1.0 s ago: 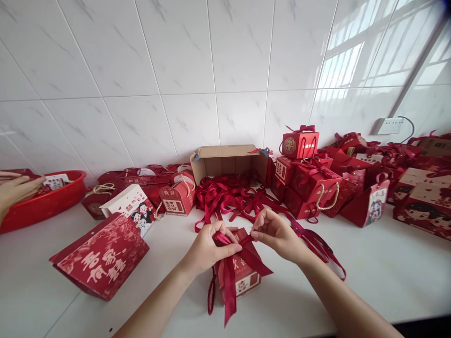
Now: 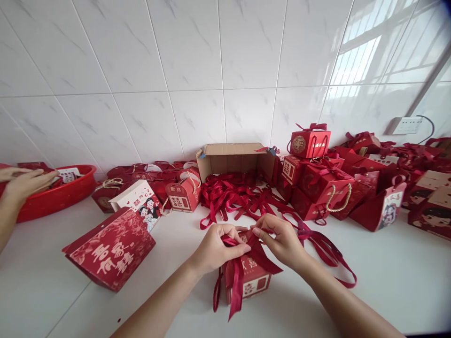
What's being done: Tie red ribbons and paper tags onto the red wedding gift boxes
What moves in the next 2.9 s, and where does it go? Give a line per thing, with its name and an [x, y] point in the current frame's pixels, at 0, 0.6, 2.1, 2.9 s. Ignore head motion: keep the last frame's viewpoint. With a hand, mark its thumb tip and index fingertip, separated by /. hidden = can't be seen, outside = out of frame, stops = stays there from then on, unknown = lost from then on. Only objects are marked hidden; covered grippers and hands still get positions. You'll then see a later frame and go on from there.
small red gift box with ribbon bow: [247, 272] [247, 274] [433, 248] [433, 248]
red floral gift box with gold characters: [111, 250] [111, 250] [111, 250] [179, 263]
left hand: [251, 248]/[231, 250] [251, 250]/[229, 249] [216, 243]/[215, 223] [178, 257]/[173, 255]

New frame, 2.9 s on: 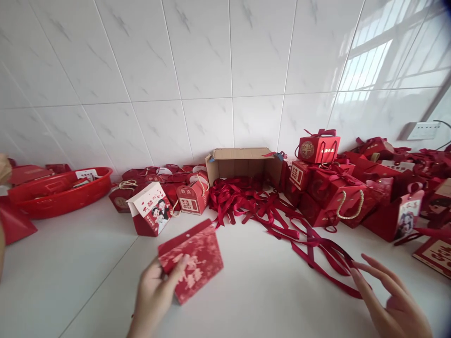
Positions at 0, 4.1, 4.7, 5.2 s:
right hand: [351, 274]/[351, 266] [256, 215]/[258, 210] [269, 205]/[272, 202] [269, 203]/[271, 199]

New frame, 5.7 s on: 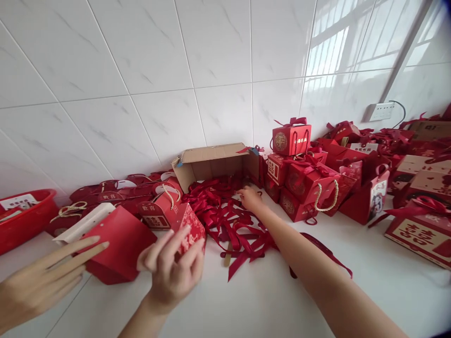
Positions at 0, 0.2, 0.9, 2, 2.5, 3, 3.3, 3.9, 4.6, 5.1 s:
short dark red handle strap: hidden hidden hidden hidden [286, 215] [218, 257] [191, 283] [183, 273] [184, 269] [188, 267]
left hand: [194, 242]/[191, 240] [205, 264]/[212, 267] [221, 270]/[232, 262] [210, 257]/[218, 246] [212, 261]/[221, 249] [206, 249]/[215, 248] [194, 261]/[193, 252] [202, 263]/[203, 265] [200, 259]/[203, 256] [201, 258]/[204, 256]
right hand: [238, 199]/[239, 194] [236, 200]/[237, 195] [255, 210]/[257, 205] [254, 214]/[257, 208] [271, 210]/[272, 209] [233, 272]/[235, 270] [217, 256]/[217, 253] [203, 261]/[197, 267] [203, 256]/[203, 271] [207, 254]/[202, 261]

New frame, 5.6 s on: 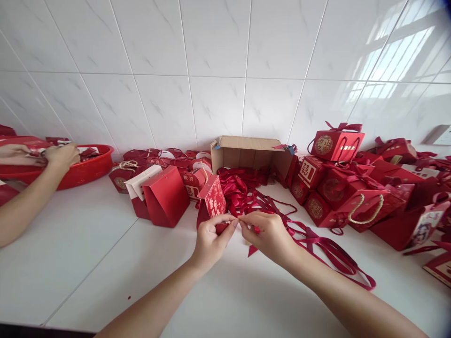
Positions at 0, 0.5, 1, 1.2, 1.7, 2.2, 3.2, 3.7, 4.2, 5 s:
red floral gift box with gold characters: [211, 201] [211, 201] [211, 201] [211, 201] [211, 201] [211, 201] [211, 201] [212, 201] [247, 220] [262, 245]
short dark red handle strap: [224, 227] [234, 243] [244, 252] [244, 253] [244, 229] [251, 232] [256, 239] [249, 236] [266, 241] [266, 236]
left hand: [237, 221]/[239, 223] [244, 237]/[248, 237] [250, 248]/[254, 246] [249, 249]/[255, 248] [241, 230]/[242, 235] [251, 235]/[260, 229] [250, 245]/[256, 228] [218, 203]/[204, 187] [239, 225]/[240, 205] [252, 244]/[259, 244]
right hand: [244, 223]/[236, 224] [250, 240]/[247, 235] [257, 247]/[256, 242] [255, 250]/[251, 247] [258, 239]/[260, 241] [251, 241]/[253, 245] [261, 241]/[263, 245] [263, 242]/[267, 239] [264, 242]/[266, 242] [267, 245]/[280, 234]

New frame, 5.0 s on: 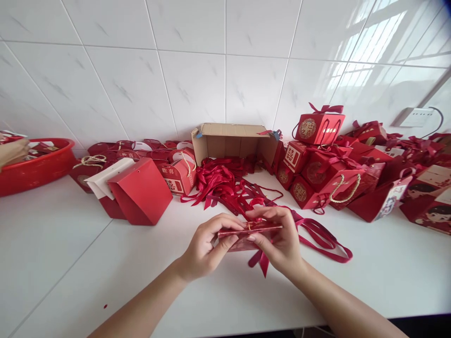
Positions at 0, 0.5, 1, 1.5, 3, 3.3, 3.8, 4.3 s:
red floral gift box with gold characters: [248, 235] [261, 225] [250, 231] [250, 229] [256, 224] [256, 225] [256, 225] [253, 220]
short dark red handle strap: [250, 226] [227, 225] [252, 248] [247, 235] [267, 248] [269, 245] [269, 248] [260, 242]
left hand: [236, 237]/[243, 236] [228, 228]/[217, 231] [234, 219]/[245, 223] [240, 233]/[249, 232] [246, 255]/[259, 240] [244, 254]/[250, 249] [244, 250]/[250, 246] [238, 246]/[256, 236]
right hand: [252, 235]/[264, 222] [268, 214]/[281, 216] [256, 245]/[262, 250] [254, 243]/[260, 246] [263, 240]/[268, 251] stops

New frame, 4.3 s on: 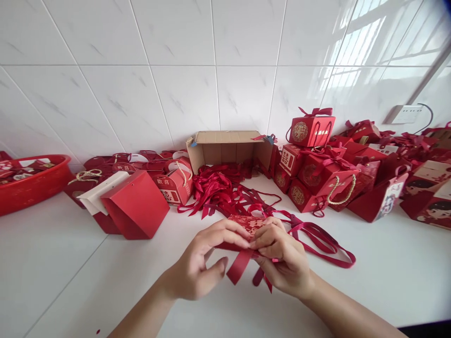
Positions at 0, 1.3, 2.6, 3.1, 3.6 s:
red floral gift box with gold characters: [247, 232] outside [416, 225] [411, 213] [411, 213]
short dark red handle strap: [240, 266] [269, 314] [447, 187] [439, 182] [439, 182]
left hand: [233, 261]/[251, 249] [258, 290]/[268, 299] [251, 256]/[241, 233] unknown
right hand: [260, 250]/[265, 264] [257, 310]/[254, 311] [397, 243]/[423, 243] [376, 243]/[389, 231] [274, 311]/[257, 281]

